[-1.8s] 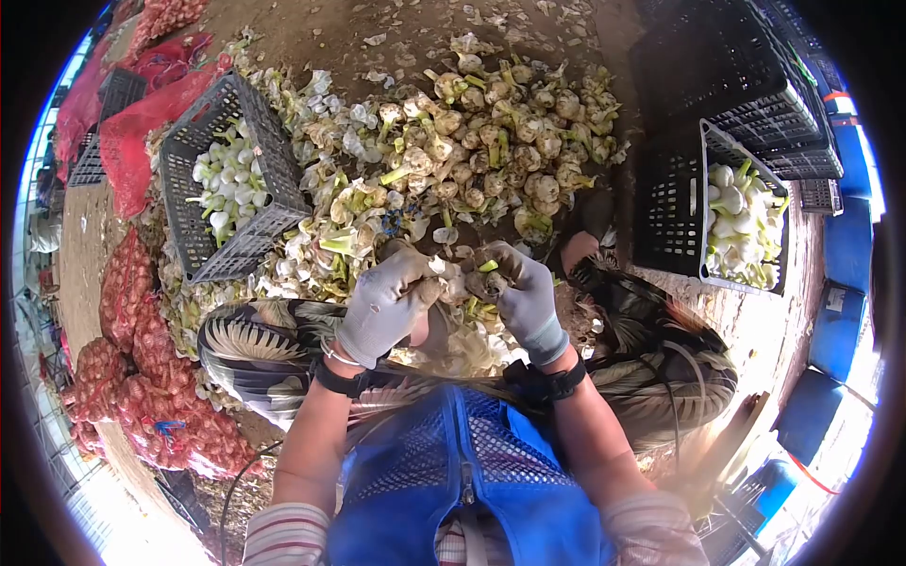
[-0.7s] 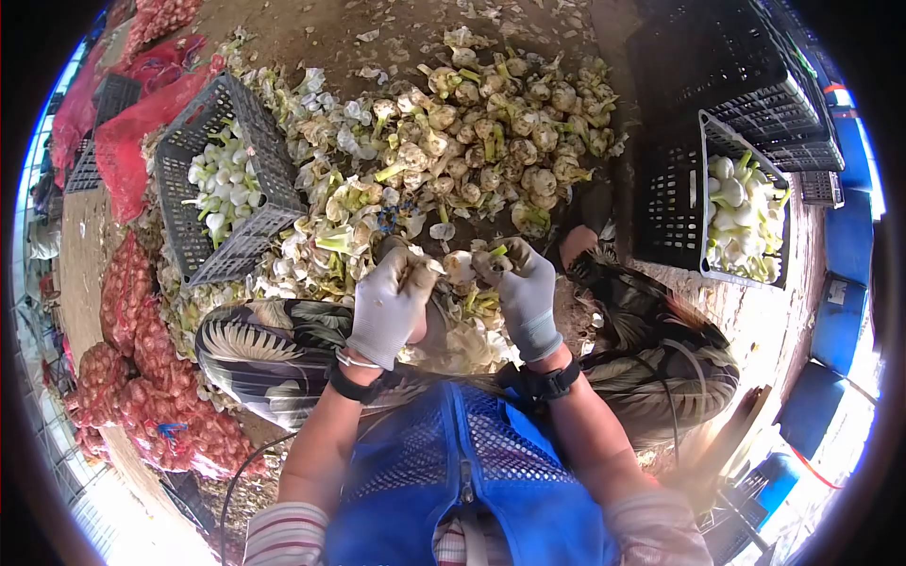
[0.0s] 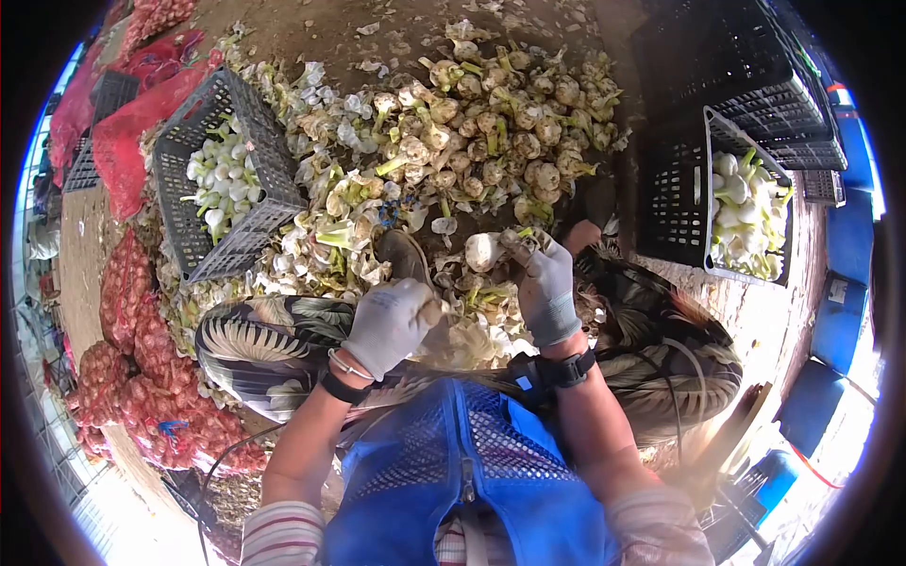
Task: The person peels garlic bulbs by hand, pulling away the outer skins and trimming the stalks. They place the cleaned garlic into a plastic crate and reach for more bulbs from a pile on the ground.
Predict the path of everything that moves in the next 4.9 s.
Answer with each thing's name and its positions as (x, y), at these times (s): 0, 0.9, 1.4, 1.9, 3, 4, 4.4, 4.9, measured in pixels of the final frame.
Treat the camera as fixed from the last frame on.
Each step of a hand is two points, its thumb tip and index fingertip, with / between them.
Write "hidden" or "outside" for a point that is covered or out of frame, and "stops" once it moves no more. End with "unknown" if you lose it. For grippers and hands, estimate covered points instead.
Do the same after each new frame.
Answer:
garlic bulb with green stalk: (483, 252) (447, 254) (437, 260) (438, 245) (423, 249) (411, 243) (250, 212) hidden
left hand: (435, 298)/(426, 297) (437, 258)/(444, 240) (434, 256)/(443, 242) (435, 254)/(442, 241) (407, 236)/(418, 234) (385, 230)/(397, 234) (224, 208)/(218, 200) (383, 217)/(393, 210)
right hand: (507, 238)/(500, 240) (471, 259)/(454, 261) (461, 267)/(452, 266) (474, 271)/(456, 264) (454, 276)/(449, 265) (460, 281)/(456, 278) (478, 275)/(474, 260) (445, 195)/(432, 184)

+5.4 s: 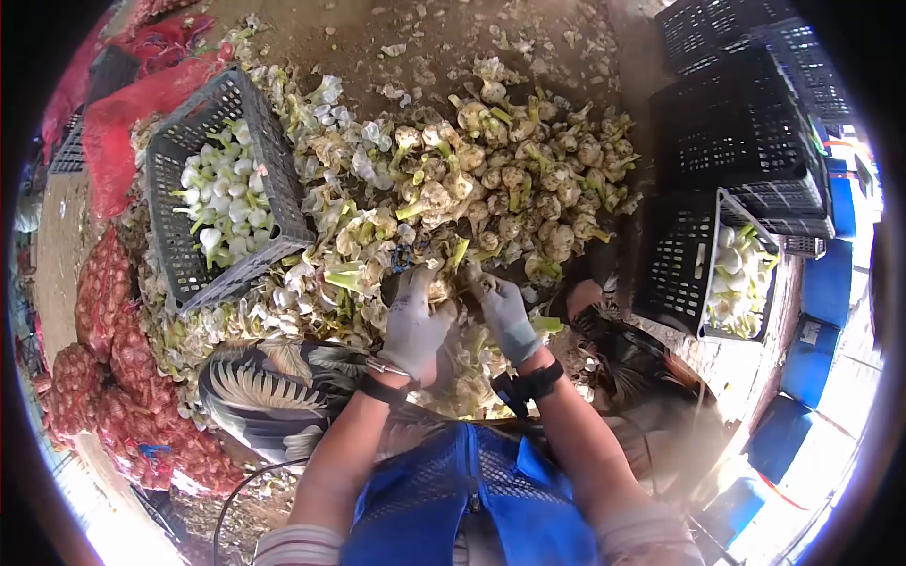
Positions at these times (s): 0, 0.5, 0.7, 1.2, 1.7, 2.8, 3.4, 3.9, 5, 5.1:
garlic bulb with green stalk: (440, 286) (460, 358) (477, 409) (501, 472) (461, 412) (530, 322) (526, 331) (522, 339) hidden hidden
left hand: (447, 304)/(434, 264) (474, 391)/(467, 338) (487, 433)/(479, 377) (485, 456)/(511, 451) (457, 390)/(475, 402) (519, 420)/(523, 412) (503, 374)/(486, 366) (480, 359)/(484, 362) (464, 337)/(463, 338) (464, 335)/(462, 338)
right hand: (467, 281)/(459, 276) (500, 355)/(486, 335) (515, 414)/(502, 389) (536, 401)/(527, 384) (500, 375)/(492, 359) (543, 313)/(530, 304) (547, 320)/(546, 316) (540, 327)/(524, 330) (348, 480)/(303, 463) (366, 441)/(319, 407)

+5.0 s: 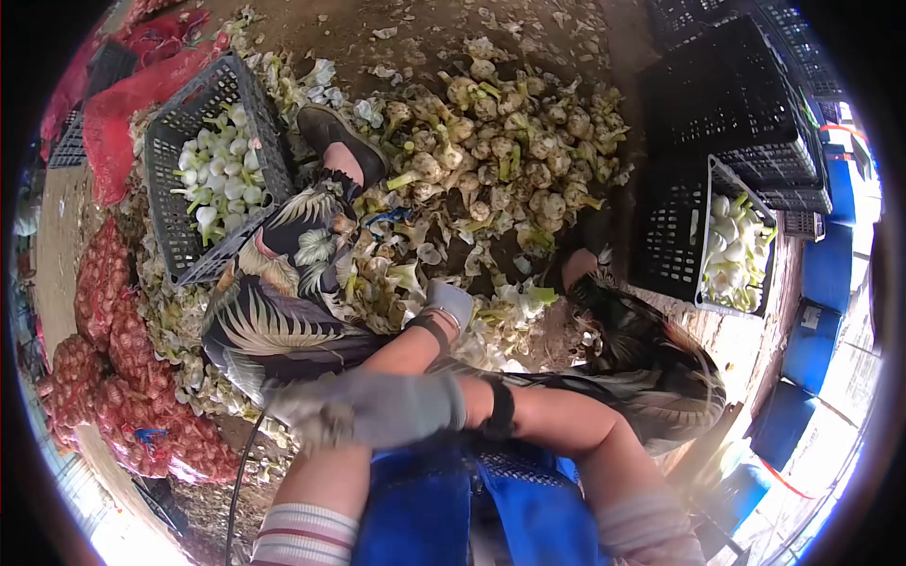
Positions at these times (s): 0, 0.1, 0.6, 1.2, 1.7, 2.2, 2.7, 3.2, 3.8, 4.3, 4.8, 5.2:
garlic bulb with green stalk: hidden hidden (406, 153) (442, 250) (462, 284) (529, 362) (523, 311) (525, 270) (537, 283) (756, 291) hidden hidden
left hand: (457, 307)/(456, 309) (456, 305)/(455, 309) (426, 240)/(417, 236) (459, 269)/(429, 224) (445, 279)/(464, 251) (539, 336)/(548, 320) (490, 270)/(508, 264) (487, 341)/(449, 297) (500, 360)/(470, 345) (468, 325)/(474, 279) (447, 307)/(440, 278) (392, 202)/(383, 198)
right hand: (324, 432)/(279, 413) (344, 389)/(298, 355) (410, 184)/(402, 168) (479, 239)/(475, 229) (511, 276)/(500, 261) (532, 325)/(531, 286) (559, 302)/(543, 269) (564, 260)/(558, 257) (565, 272)/(559, 271) (737, 308)/(728, 276) (578, 321)/(562, 272) (543, 211)/(516, 202)

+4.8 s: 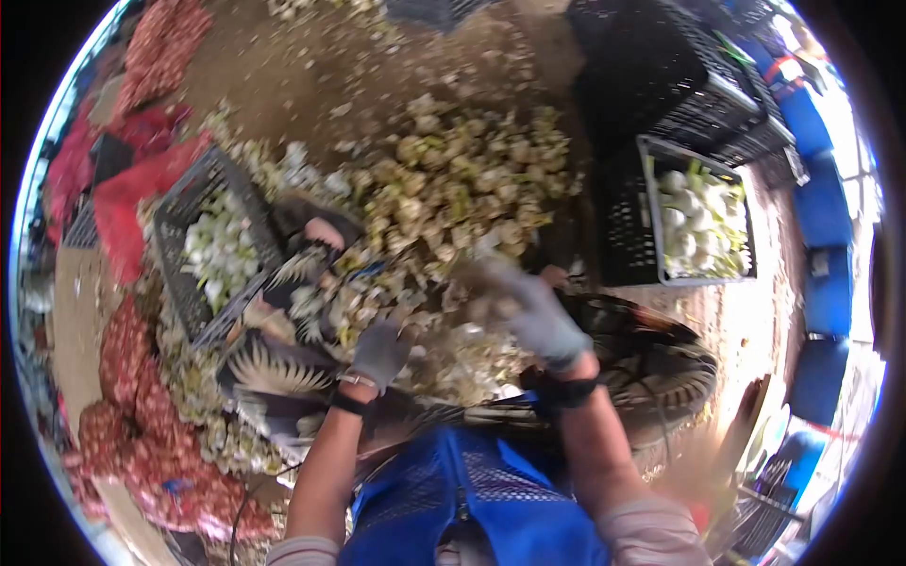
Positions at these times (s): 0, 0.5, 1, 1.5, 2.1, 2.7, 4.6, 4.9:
garlic bulb with green stalk: hidden (361, 254) (390, 270) (428, 305) (428, 312) (437, 316) hidden hidden
left hand: (416, 335)/(407, 312) (366, 258)/(358, 256) (384, 279)/(384, 267) (437, 327)/(422, 286) (429, 326)/(423, 284) (447, 325)/(439, 287) (369, 312)/(369, 295) (377, 312)/(371, 298)
right hand: (494, 311)/(471, 273) (447, 228)/(434, 228) (436, 268)/(431, 253) (450, 301)/(438, 289) (452, 305)/(443, 291) (458, 308)/(453, 294) unknown

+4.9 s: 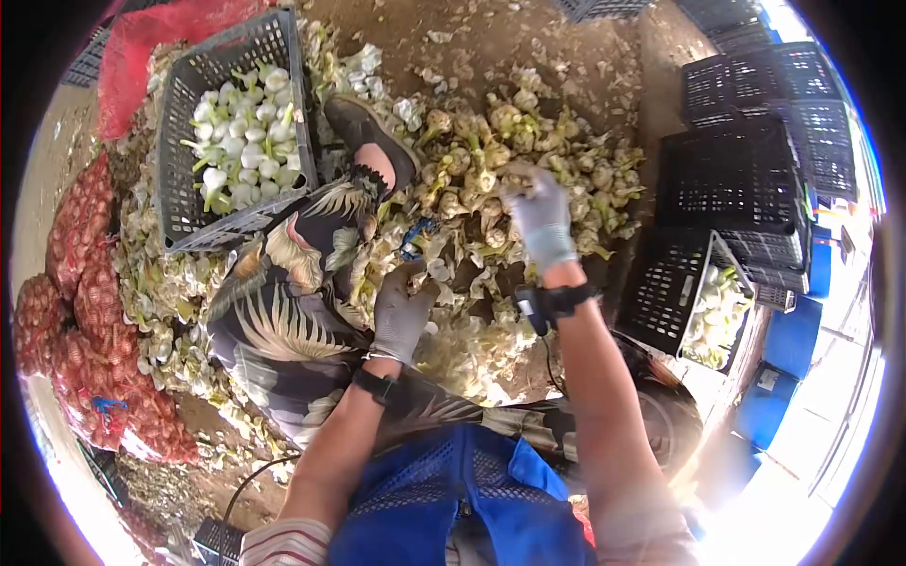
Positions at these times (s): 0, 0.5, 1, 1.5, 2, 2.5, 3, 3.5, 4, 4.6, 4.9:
garlic bulb with green stalk: hidden (453, 228) (481, 299) (493, 347) (531, 339) (557, 325) (535, 326) (523, 327) hidden hidden hidden
left hand: (429, 288)/(423, 267) (450, 261)/(420, 220) (486, 327)/(490, 275) (491, 337)/(503, 327) (528, 334)/(525, 323) (562, 382)/(553, 368) (540, 353)/(509, 338) (528, 360)/(509, 342) (457, 294)/(458, 297) (466, 275)/(461, 268) (462, 282)/(465, 255)
right hand: (507, 186)/(508, 170) (469, 219)/(466, 198) (515, 301)/(505, 289) (537, 345)/(532, 324) (554, 346)/(555, 319) (586, 314)/(578, 308) (572, 319)/(568, 317) (564, 316)/(552, 312) (683, 334)/(673, 316) (492, 253)/(489, 229) (498, 296)/(505, 258)

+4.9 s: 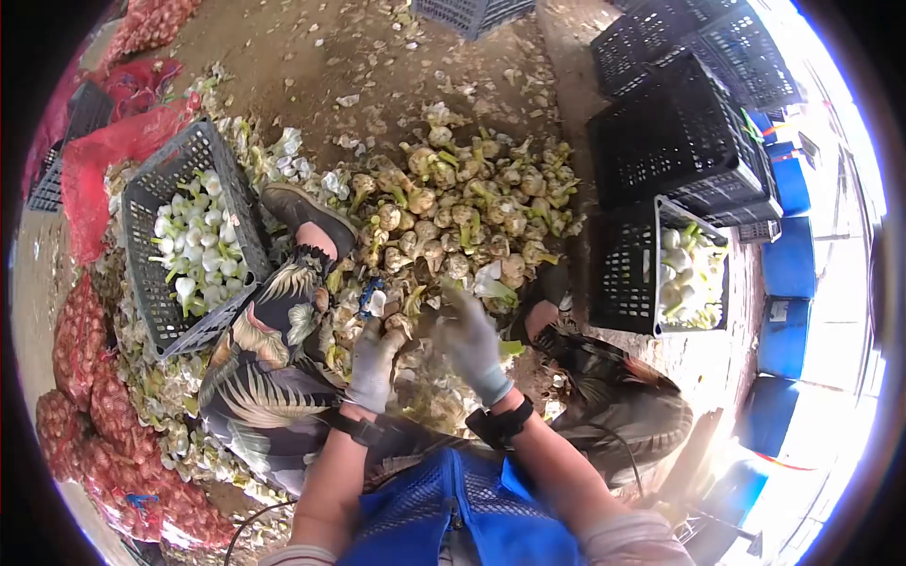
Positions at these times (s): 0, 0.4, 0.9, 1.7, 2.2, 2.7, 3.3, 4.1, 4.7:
garlic bulb with green stalk: (398, 327) (423, 363) (440, 382) (438, 369) (435, 349) (462, 376) (463, 359) (461, 374) (465, 346)
left hand: (402, 330)/(402, 305) (430, 370)/(431, 355) (451, 391)/(446, 356) (417, 360)/(435, 355) (441, 367)/(433, 336) (436, 368)/(446, 347) (411, 370)/(399, 363) (411, 382)/(412, 382) (403, 409)/(410, 417)
right hand: (440, 334)/(437, 298) (456, 356)/(448, 339) (473, 379)/(464, 358) (470, 381)/(457, 361) (497, 347)/(498, 319) (494, 362)/(485, 351) (491, 359)/(486, 347) (489, 371)/(480, 361) (487, 340)/(472, 332)

